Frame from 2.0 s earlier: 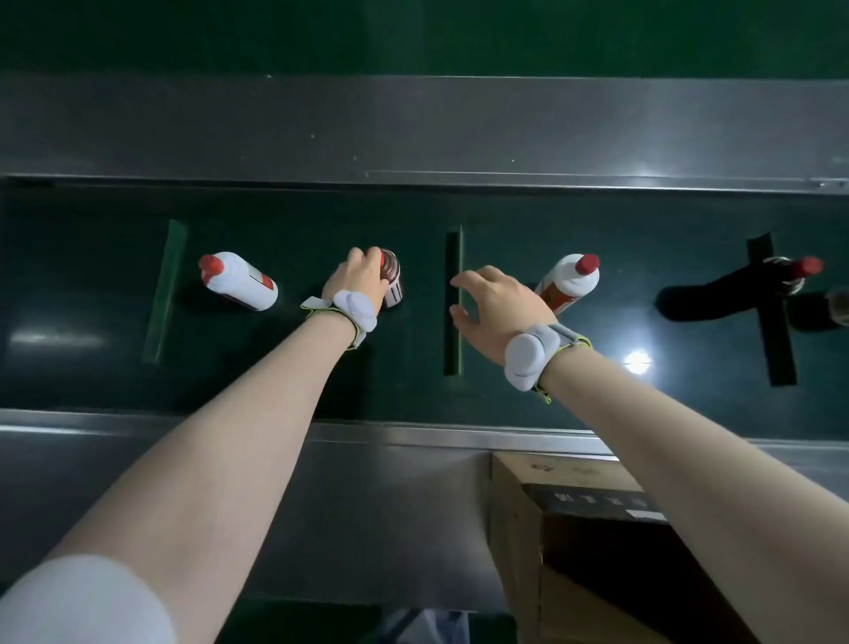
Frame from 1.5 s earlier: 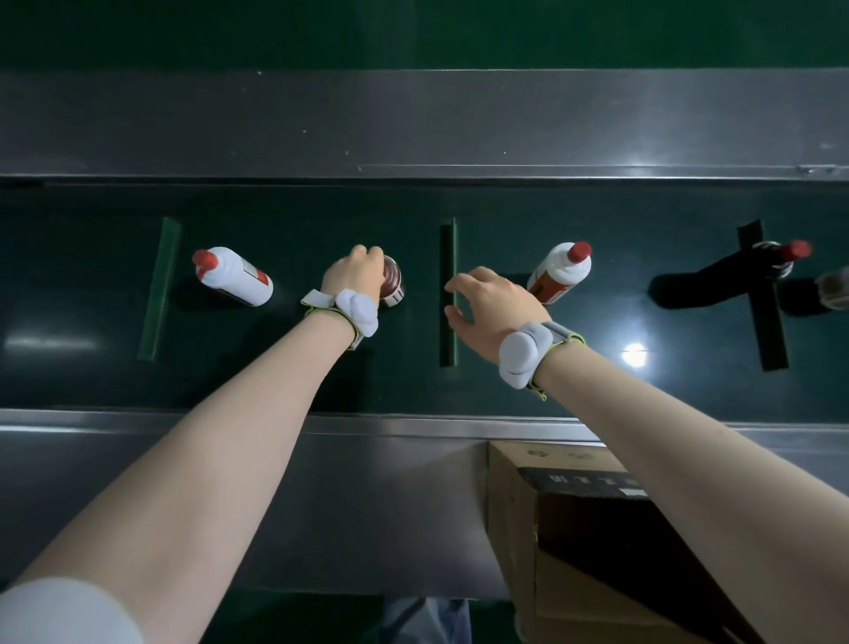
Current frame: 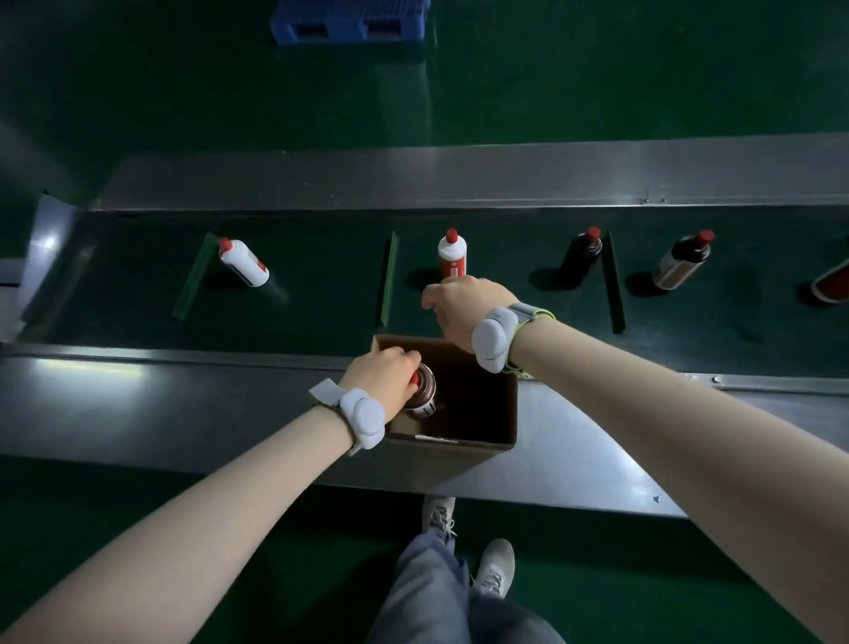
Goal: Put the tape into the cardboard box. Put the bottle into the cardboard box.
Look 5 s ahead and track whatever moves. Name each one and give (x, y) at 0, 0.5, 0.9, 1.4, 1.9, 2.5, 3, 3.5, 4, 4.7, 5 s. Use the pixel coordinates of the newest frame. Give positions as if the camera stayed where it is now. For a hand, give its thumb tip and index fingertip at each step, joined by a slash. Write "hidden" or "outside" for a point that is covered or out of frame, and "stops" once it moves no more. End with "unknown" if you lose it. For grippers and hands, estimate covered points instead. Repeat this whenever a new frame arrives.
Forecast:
plain black bottle with red cap: (580, 258) (580, 258) (580, 258) (580, 258) (580, 258) (579, 252) (570, 267) (567, 257) (494, 255) (440, 380) hidden
left hand: (413, 375)/(407, 366) (401, 369)/(407, 365) (411, 371)/(409, 373) (431, 341)/(425, 340) (502, 214)/(499, 203) (538, 239)/(531, 235) (515, 270)/(510, 269) (499, 244)/(497, 243) (426, 236)/(426, 232) (386, 359)/(383, 359) (402, 354)/(397, 355)
right hand: (447, 305)/(426, 296) (445, 304)/(431, 299) (445, 301)/(433, 300) (449, 280)/(441, 282) (528, 221)/(529, 222) (596, 228)/(603, 225) (597, 250)/(597, 248) (589, 219)/(589, 222) (504, 197)/(511, 202) (436, 357)/(439, 366) (442, 379)/(434, 374)

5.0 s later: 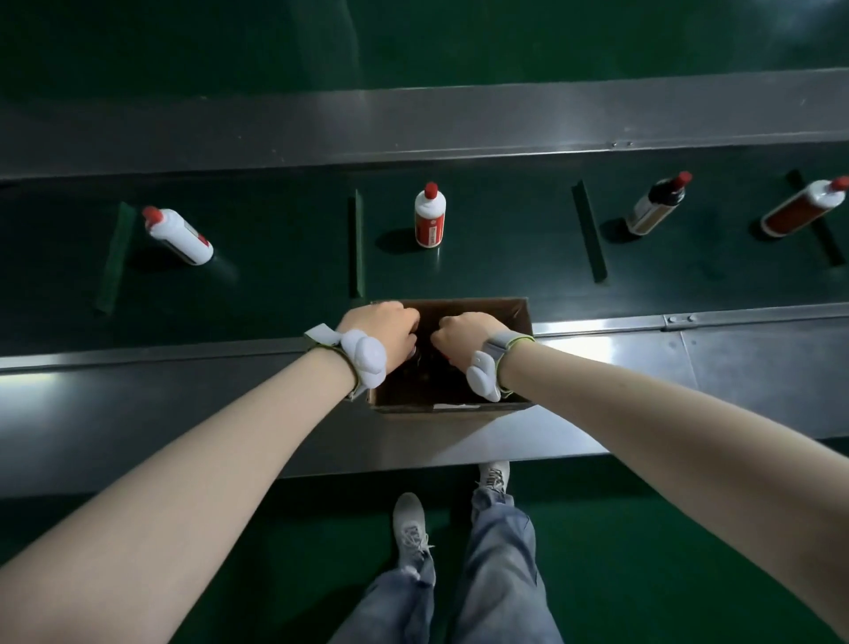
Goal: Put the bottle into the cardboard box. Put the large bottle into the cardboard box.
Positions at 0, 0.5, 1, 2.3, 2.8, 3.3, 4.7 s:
dark bottle with red cap and beige label: (657, 204) (657, 204) (657, 204) (657, 204) (653, 206) (636, 222) (502, 274)
left hand: (414, 328)/(406, 329) (409, 304)/(403, 304) (404, 310)/(402, 303) (666, 157)/(651, 148) (624, 187)/(608, 183) (601, 207)/(589, 205) (467, 263)/(453, 243)
right hand: (459, 350)/(446, 345) (455, 353)/(436, 339) (446, 341)/(440, 336) (709, 161)/(711, 169) (708, 162)/(710, 166) (681, 191)/(687, 188) (541, 235)/(555, 228)

